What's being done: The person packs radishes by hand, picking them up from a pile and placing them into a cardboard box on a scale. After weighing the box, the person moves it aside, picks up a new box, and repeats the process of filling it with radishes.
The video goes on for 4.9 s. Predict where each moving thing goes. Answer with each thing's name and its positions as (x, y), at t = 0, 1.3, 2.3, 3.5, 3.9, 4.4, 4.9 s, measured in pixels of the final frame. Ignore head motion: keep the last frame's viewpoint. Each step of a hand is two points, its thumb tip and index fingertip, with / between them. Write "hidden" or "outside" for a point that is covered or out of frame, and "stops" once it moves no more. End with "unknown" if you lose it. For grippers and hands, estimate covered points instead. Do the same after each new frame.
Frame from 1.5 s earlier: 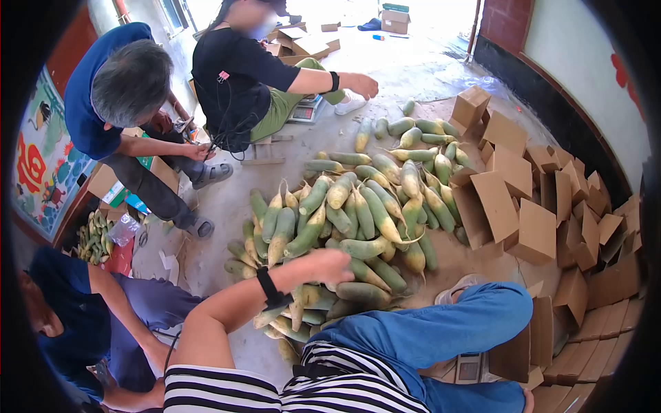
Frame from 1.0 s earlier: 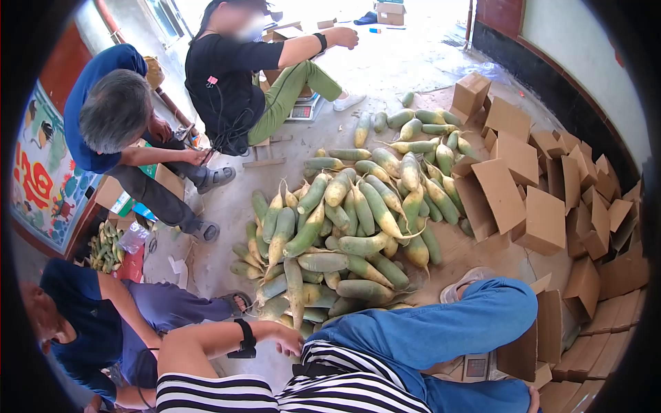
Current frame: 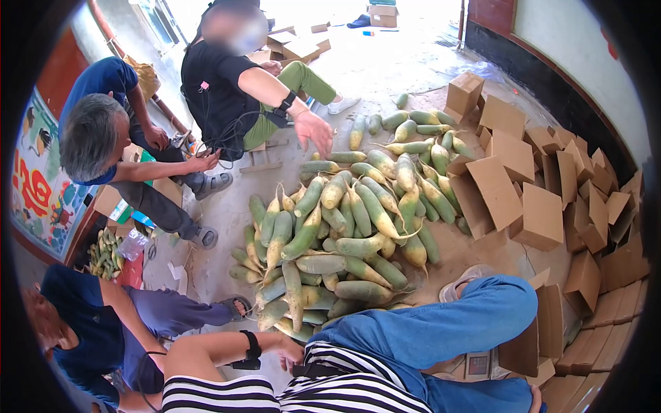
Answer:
green and yellow radish: (360, 246) (366, 245) (603, 334) (537, 331) stops
green and yellow radish: (376, 211) (376, 211) (376, 211) (376, 211) (376, 211) (376, 211) (385, 200)
left hand: (300, 368)/(310, 367) (356, 259)/(354, 241) (515, 344)/(549, 306) (515, 316)/(538, 291) (512, 316)/(532, 286) (380, 239)/(377, 232) (398, 213)/(399, 209)
right hand: (537, 387)/(529, 386) (533, 397)/(524, 398) (596, 338)/(599, 322) (546, 346)/(553, 333) (501, 378)/(510, 362) (529, 395)/(536, 386) (528, 403)/(530, 399)

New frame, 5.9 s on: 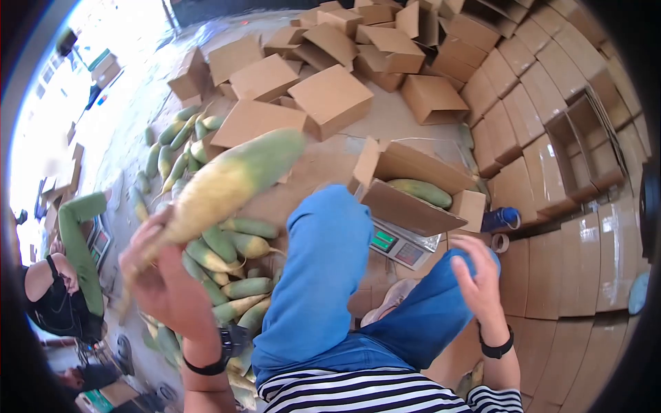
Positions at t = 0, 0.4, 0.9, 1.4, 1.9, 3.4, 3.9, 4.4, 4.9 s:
green and yellow radish: (222, 186) (454, 204) (413, 184) (408, 190) stops
left hand: (170, 242)/(160, 225) (434, 304)/(442, 282) (366, 259)/(367, 223) (370, 259)/(370, 224) (360, 255)/(362, 222) (387, 256)/(395, 228) (417, 252)/(426, 224) (360, 166)/(347, 164) (367, 166)/(359, 170)
right hand: (460, 258)/(456, 241) (469, 228)/(450, 219) (436, 200)/(422, 173) (467, 214)/(461, 196) (490, 269)/(488, 256) (500, 273)/(494, 267) (495, 265)/(489, 259) (503, 229)/(497, 226) (472, 207)/(469, 219)

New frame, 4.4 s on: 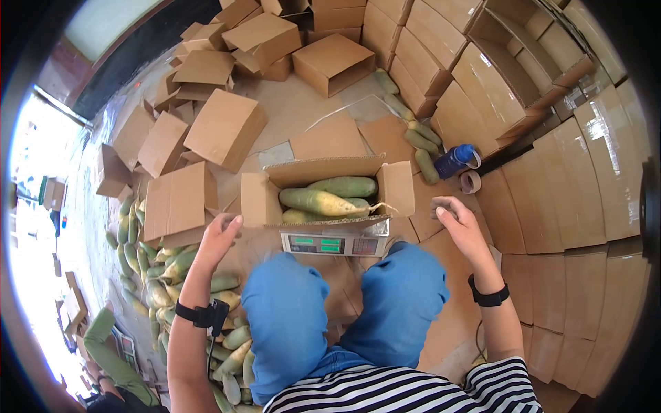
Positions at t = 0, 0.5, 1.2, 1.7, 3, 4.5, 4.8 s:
open cardboard box: (327, 194) (329, 197) (456, 242) (475, 281) hidden hidden hidden
open cardboard box: (179, 204) (179, 204) (179, 204) (179, 204) (180, 196) (330, 192) (330, 192)
green and yellow radish: (344, 187) (346, 185) (471, 239) hidden hidden hidden hidden
green and yellow radish: (320, 202) (320, 202) (451, 239) (475, 291) hidden hidden hidden
left hand: (239, 219)/(235, 217) (256, 205)/(255, 209) (428, 209)/(417, 207) (461, 244)/(456, 245) (181, 224)/(179, 219) (248, 252)/(240, 237) (221, 311)/(214, 310)
right hand: (438, 210)/(432, 203) (397, 186)/(404, 195) (496, 281)/(491, 284) (494, 329)/(491, 335) (512, 224)/(505, 218) (487, 254)/(479, 245) (432, 285)/(429, 270)

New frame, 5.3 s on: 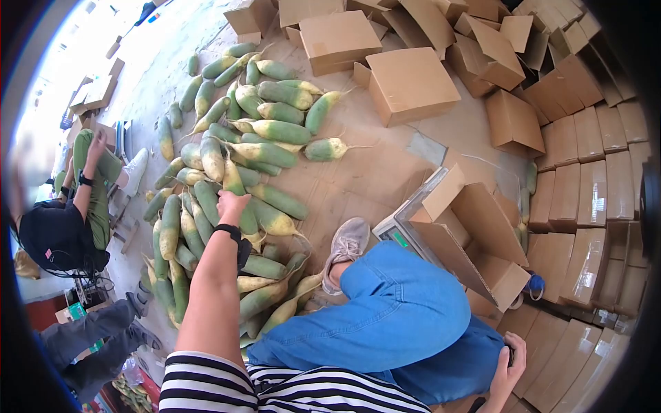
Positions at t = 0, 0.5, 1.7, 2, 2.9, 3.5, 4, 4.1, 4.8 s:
green and yellow radish: (234, 184) (296, 204) (468, 226) (464, 223) (466, 249) stops
green and yellow radish with curved root: (209, 203) (209, 203) (209, 203) (209, 203) (215, 208) (229, 212) (586, 273) (599, 299) (466, 228)
left hand: (249, 194)/(225, 193) (288, 231)/(273, 201) (445, 364)/(481, 330) (441, 365)/(480, 329) (236, 222)/(216, 233) (222, 208)/(230, 215) (511, 331)/(514, 269) (520, 353)/(545, 281) (450, 364)/(482, 327)
right hand: (507, 348)/(508, 340) (505, 344)/(506, 336) (475, 248)/(479, 240) (471, 247)/(473, 235) (490, 333)/(493, 314) (489, 327)/(492, 311) (542, 330)/(535, 279) (563, 315)/(549, 277) (474, 258)/(486, 237)

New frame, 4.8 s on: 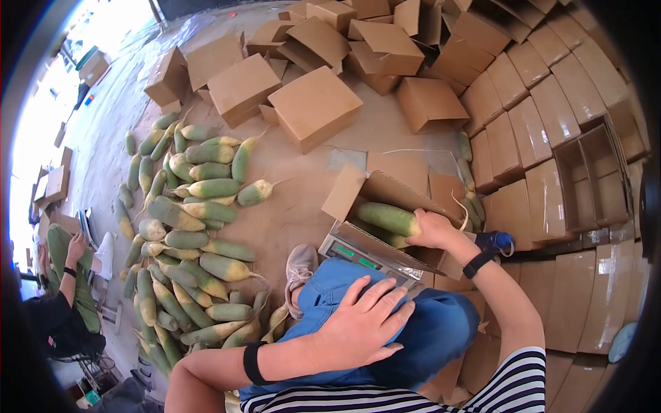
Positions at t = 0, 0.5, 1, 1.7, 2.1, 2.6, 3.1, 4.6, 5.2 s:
open cardboard box: (455, 367) (455, 367) (455, 367) (455, 367) (455, 367) (455, 367) (455, 367) (471, 358) (458, 359)
green and yellow radish: (229, 312) (229, 312) (229, 312) (216, 302) (229, 256) (423, 225) (389, 232) stops
left hand: (396, 347)/(410, 305) (385, 351)/(401, 310) (218, 312)/(213, 296) (218, 303)/(206, 288) (166, 274)/(172, 253) (380, 332)/(369, 276) (394, 346)/(408, 307) (366, 337)/(380, 309) (378, 335)/(387, 304)
right hand: (410, 243)/(418, 220) (425, 247)/(418, 230) (456, 302)/(451, 296) (460, 304)/(452, 299) (450, 300)/(450, 273) (446, 261)/(460, 220) (416, 244)/(415, 228) (463, 362)/(477, 355) (444, 387)/(448, 386)

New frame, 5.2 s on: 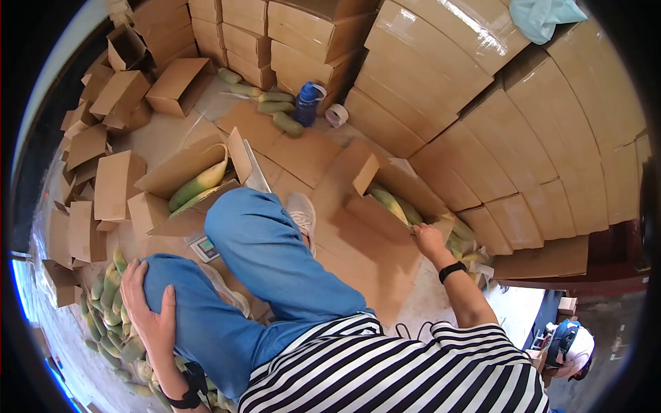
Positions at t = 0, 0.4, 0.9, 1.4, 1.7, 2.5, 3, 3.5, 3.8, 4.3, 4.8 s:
open cardboard box: (398, 204) (410, 223) (423, 234) (413, 234) stops
open cardboard box: (193, 186) (193, 186) (193, 186) (193, 186) (193, 186) (200, 182) (319, 131) (368, 154) (386, 150) stops
green and yellow radish: (388, 204) (404, 221) (415, 231) hidden hidden (416, 228) (416, 228) (416, 228) (416, 228) hidden hidden
green and yellow radish with curved root: (198, 185) (198, 185) (198, 185) (198, 185) (198, 185) (203, 174) (320, 120) (367, 139) (379, 124) (379, 124) hidden
green and yellow radish: (196, 201) (196, 201) (196, 201) (196, 201) (196, 201) (206, 193) (318, 136) (364, 152) (377, 135) hidden hidden
left hand: (166, 288)/(142, 265) (166, 288)/(142, 265) (167, 291)/(140, 267) (174, 288)/(147, 263) (116, 247)/(120, 239) (145, 210)/(145, 215) (256, 135)/(246, 140) (323, 158)/(314, 160) (284, 123)/(279, 120) (150, 276)/(124, 256) (144, 306)/(115, 291)
right hand: (412, 238)/(415, 233) (427, 252)/(429, 247) (436, 263)/(438, 257) (384, 206)/(389, 202) (276, 154)/(282, 152) (242, 145)/(257, 154) (382, 133)/(388, 143) (414, 159)/(420, 169) (430, 173)/(434, 180) (452, 178)/(460, 173) (257, 153)/(250, 141)

